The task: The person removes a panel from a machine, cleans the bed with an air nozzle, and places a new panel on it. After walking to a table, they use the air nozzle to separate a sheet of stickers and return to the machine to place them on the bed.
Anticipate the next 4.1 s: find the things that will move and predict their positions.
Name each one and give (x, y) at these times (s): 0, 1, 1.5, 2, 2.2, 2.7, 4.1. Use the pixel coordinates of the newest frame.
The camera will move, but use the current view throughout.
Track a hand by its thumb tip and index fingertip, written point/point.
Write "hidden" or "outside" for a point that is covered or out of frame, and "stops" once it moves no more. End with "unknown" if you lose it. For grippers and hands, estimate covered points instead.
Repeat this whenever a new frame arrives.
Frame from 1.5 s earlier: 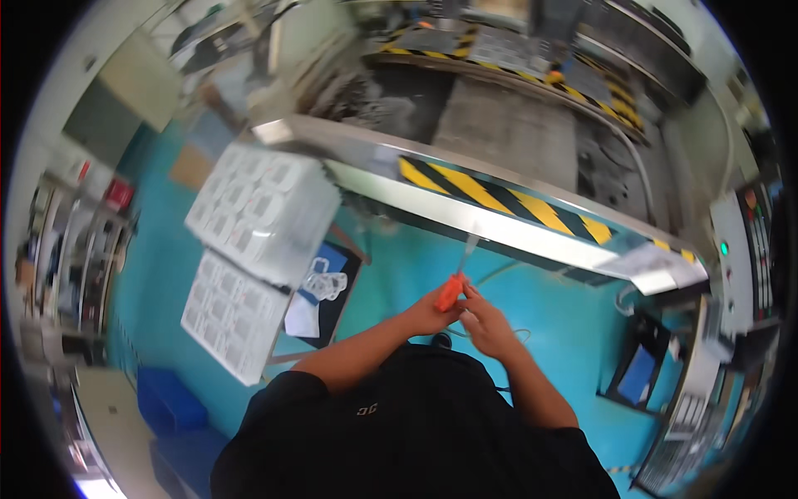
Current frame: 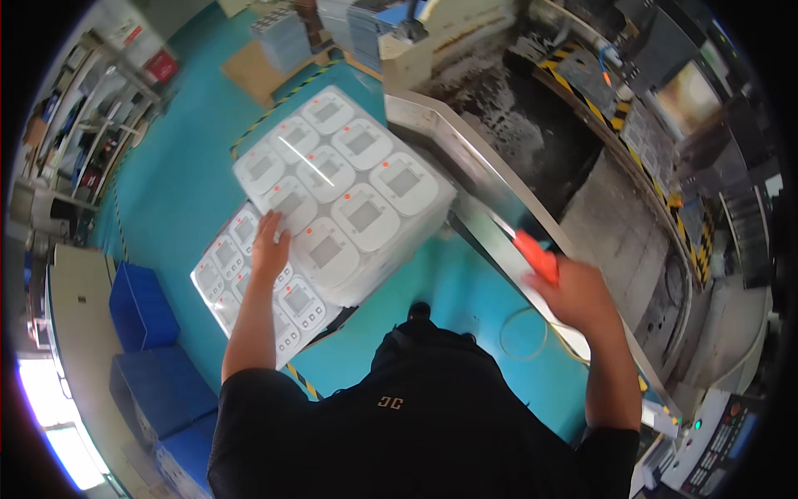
orange air nozzle gun: (537, 257) (653, 387) (688, 338) (686, 209) (678, 207) (667, 247) (656, 222)
left hand: (285, 231)/(281, 213) (425, 160)/(442, 163) (434, 223)/(449, 214) (440, 228)/(456, 212) (444, 226)/(459, 209) (470, 209)/(485, 193) (546, 233)/(536, 237)
right hand: (528, 280)/(547, 277) (648, 384)/(645, 375) (681, 343)/(672, 353) (677, 221)/(683, 244) (669, 220)/(678, 236) (662, 268)/(668, 270) (654, 230)/(660, 235)

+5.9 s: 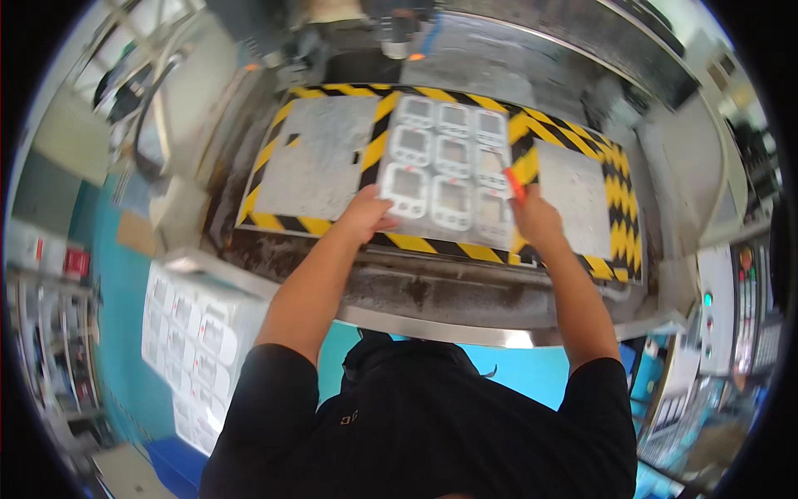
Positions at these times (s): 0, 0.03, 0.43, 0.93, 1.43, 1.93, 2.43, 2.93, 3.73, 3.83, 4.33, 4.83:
orange air nozzle gun: (515, 185) (516, 178) (493, 202) (303, 293) (310, 362) (426, 337) (452, 284) (557, 256) (497, 152) (518, 171) (550, 219) (529, 156)
clear sheet of nine white panels with button holes: (451, 158) (449, 157) (197, 303) (216, 418) (229, 431) stops
left hand: (391, 202)/(391, 191) (390, 199)/(390, 186) (194, 395)/(187, 377) (255, 473)/(251, 469) (268, 482)/(261, 474) (190, 370)/(179, 359) (204, 358)/(190, 350) (200, 358)/(187, 351) (197, 396)/(201, 399) (196, 394)/(205, 395) (195, 391)/(208, 401) (176, 393)/(186, 388)
right hand: (519, 204)/(536, 202) (517, 195)/(533, 194) (499, 203)/(502, 208) (329, 289)/(348, 276) (333, 381)/(349, 376) (422, 374)/(431, 355) (457, 308)/(479, 299) (553, 273)/(570, 277) (489, 164)/(503, 174) (505, 187)/(520, 196) (542, 238)/(557, 244) (519, 172)/(532, 180)

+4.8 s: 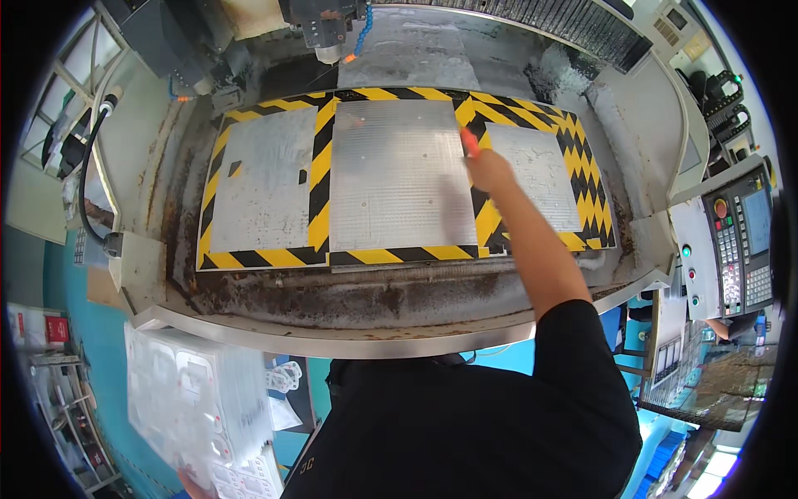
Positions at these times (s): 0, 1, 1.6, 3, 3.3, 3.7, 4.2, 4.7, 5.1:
orange air nozzle gun: (470, 142) (593, 316) stops
clear sheet of nine rounded white panels: (168, 402) (387, 146) (392, 160) stops
left hand: (183, 459)/(190, 451) (321, 192)/(323, 187) (325, 245)/(334, 214) unknown
right hand: (462, 160)/(477, 166) (471, 203)/(468, 194) (466, 212)/(468, 207) (468, 213)/(469, 207) (469, 213)/(469, 208) (469, 214)/(469, 207) (469, 214)/(469, 209) (469, 215)/(477, 204) (454, 224)/(475, 193)

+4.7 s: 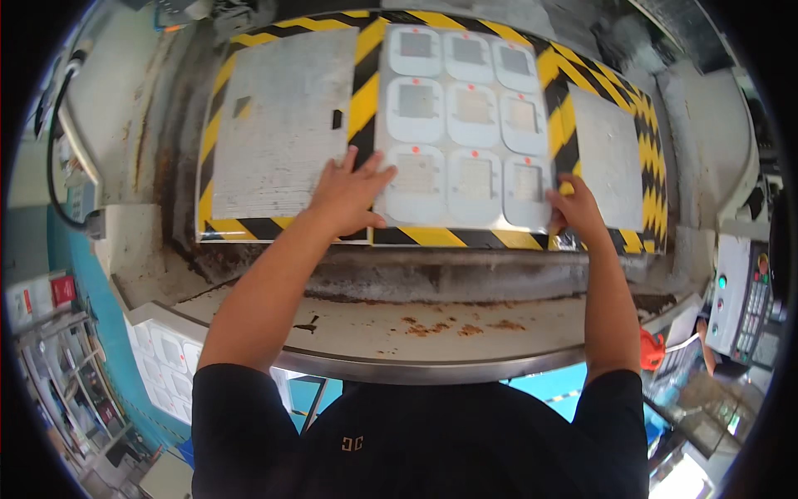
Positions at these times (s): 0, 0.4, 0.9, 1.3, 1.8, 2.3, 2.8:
left hand: (377, 223)/(392, 168) (366, 221)/(382, 166) (363, 224)/(379, 169) (362, 209)/(376, 160) (369, 216)/(371, 188) (435, 375)/(426, 351) (399, 393)/(386, 379)
right hand: (546, 193)/(552, 178) (526, 200)/(553, 165) (524, 202)/(550, 165) (568, 232)/(587, 186) (722, 344)/(731, 351) (683, 309)/(686, 306) (520, 384)/(526, 383)

